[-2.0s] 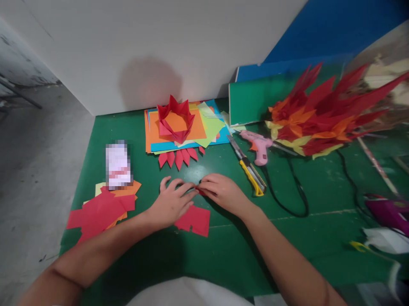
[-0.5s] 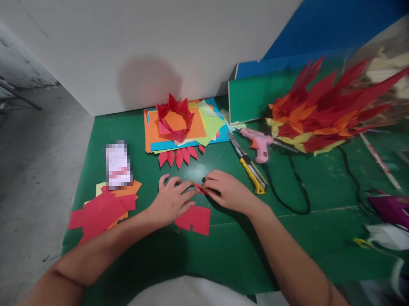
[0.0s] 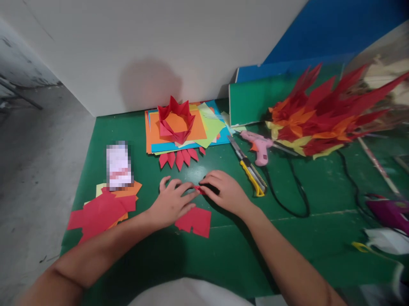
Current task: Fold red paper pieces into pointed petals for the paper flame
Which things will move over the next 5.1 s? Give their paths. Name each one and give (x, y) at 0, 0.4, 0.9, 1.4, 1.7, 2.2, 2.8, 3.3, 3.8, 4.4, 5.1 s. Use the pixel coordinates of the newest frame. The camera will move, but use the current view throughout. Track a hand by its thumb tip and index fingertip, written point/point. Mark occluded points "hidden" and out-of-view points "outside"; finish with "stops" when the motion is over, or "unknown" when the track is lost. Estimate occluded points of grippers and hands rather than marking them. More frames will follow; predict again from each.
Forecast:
left hand: (194, 202)/(198, 193) (195, 200)/(197, 190) (195, 200)/(196, 190) (193, 197)/(195, 189) (193, 197)/(195, 189) (192, 196)/(194, 189) (184, 193)/(194, 189) (187, 193)/(193, 188) (190, 193)/(194, 191) (194, 192)/(190, 194) (192, 189)/(191, 191)
right hand: (202, 186)/(201, 185) (201, 187)/(201, 189) (201, 186)/(199, 186) (199, 188)/(198, 191) (200, 190)/(197, 191) (198, 189)/(197, 191) (203, 188)/(198, 191) (207, 190)/(203, 193) (200, 191)/(198, 192) stops

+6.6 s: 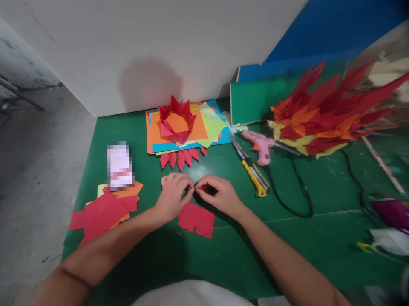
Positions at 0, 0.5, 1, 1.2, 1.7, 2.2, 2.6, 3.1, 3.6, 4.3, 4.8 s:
small folded red paper petal: (199, 188) (197, 187) (196, 186) (196, 187) (195, 189) (199, 185) (197, 188) (197, 187) (222, 158) (211, 155) (209, 150)
red paper square: (205, 224) (205, 224) (205, 224) (205, 224) (205, 224) (205, 224) (205, 224) (205, 224) (205, 224) (206, 224) (208, 215)
left hand: (191, 187)/(192, 189) (194, 186)/(191, 193) (191, 187)/(191, 191) (193, 186)/(192, 191) (196, 192)/(192, 193) (195, 186)/(187, 192) (196, 188)/(190, 194) (195, 189)/(193, 192) (191, 191)/(195, 195) (202, 217)/(205, 214) (206, 224)/(207, 210)
right hand: (198, 189)/(196, 191) (196, 187)/(197, 188) (195, 187)/(197, 189) (197, 186)/(199, 190) (195, 189)/(197, 191) (204, 177)/(196, 189) (196, 188)/(197, 191) (199, 184)/(200, 186) (226, 159)/(223, 159) (216, 155)/(211, 157) (215, 158)/(206, 148)

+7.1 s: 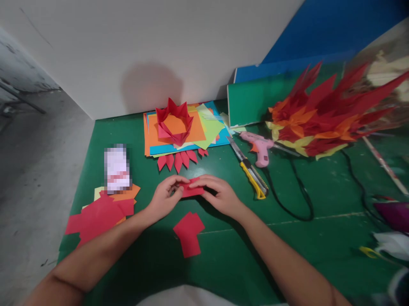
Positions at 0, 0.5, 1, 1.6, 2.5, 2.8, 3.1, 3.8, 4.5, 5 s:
left hand: (185, 185)/(188, 183) (192, 192)/(189, 194) (191, 190)/(188, 183) (190, 189)/(192, 189) (185, 190)/(195, 191) (186, 192)/(194, 192) (187, 194)/(194, 194) (181, 196)/(195, 193) (180, 199)/(184, 206) (188, 196)/(188, 190)
right hand: (199, 189)/(190, 188) (196, 191)/(196, 192) (195, 189)/(201, 189) (196, 186)/(196, 186) (195, 185)/(194, 190) (195, 186)/(192, 189) (194, 185)/(192, 186) (201, 185)/(191, 174) (201, 184)/(190, 182) (195, 192)/(190, 191)

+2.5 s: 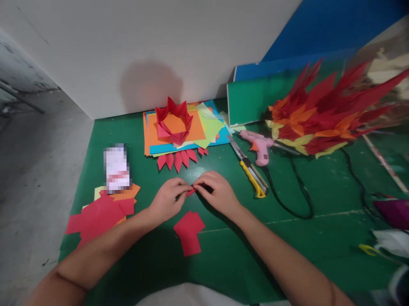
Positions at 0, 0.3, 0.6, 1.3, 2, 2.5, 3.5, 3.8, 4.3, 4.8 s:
left hand: (185, 189)/(195, 190) (186, 191)/(194, 191) (187, 193)/(194, 193) (181, 195)/(195, 192) (180, 198)/(185, 205) (188, 195)/(188, 189) (187, 191)/(191, 192) (186, 192)/(191, 186) (186, 192)/(190, 186) (187, 193)/(190, 195)
right hand: (195, 184)/(194, 189) (194, 185)/(192, 188) (194, 184)/(192, 185) (201, 184)/(191, 173) (201, 183)/(190, 181) (195, 191)/(190, 190) (193, 195)/(191, 196) (192, 192)/(194, 195) (193, 191)/(194, 193) (198, 198)/(191, 198)

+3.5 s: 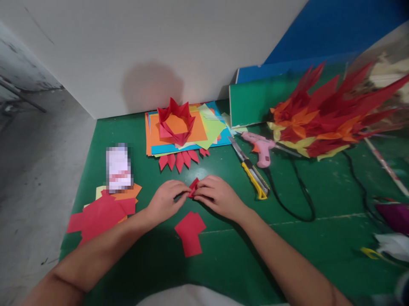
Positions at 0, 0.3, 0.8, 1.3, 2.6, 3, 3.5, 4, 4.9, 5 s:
left hand: (189, 192)/(193, 193) (188, 192)/(192, 187) (188, 192)/(191, 186) (188, 194)/(191, 195) (190, 204)/(191, 200) (193, 206)/(192, 200) (190, 203)/(189, 203) (186, 193)/(186, 186) (185, 190)/(181, 196) (185, 190)/(180, 196)

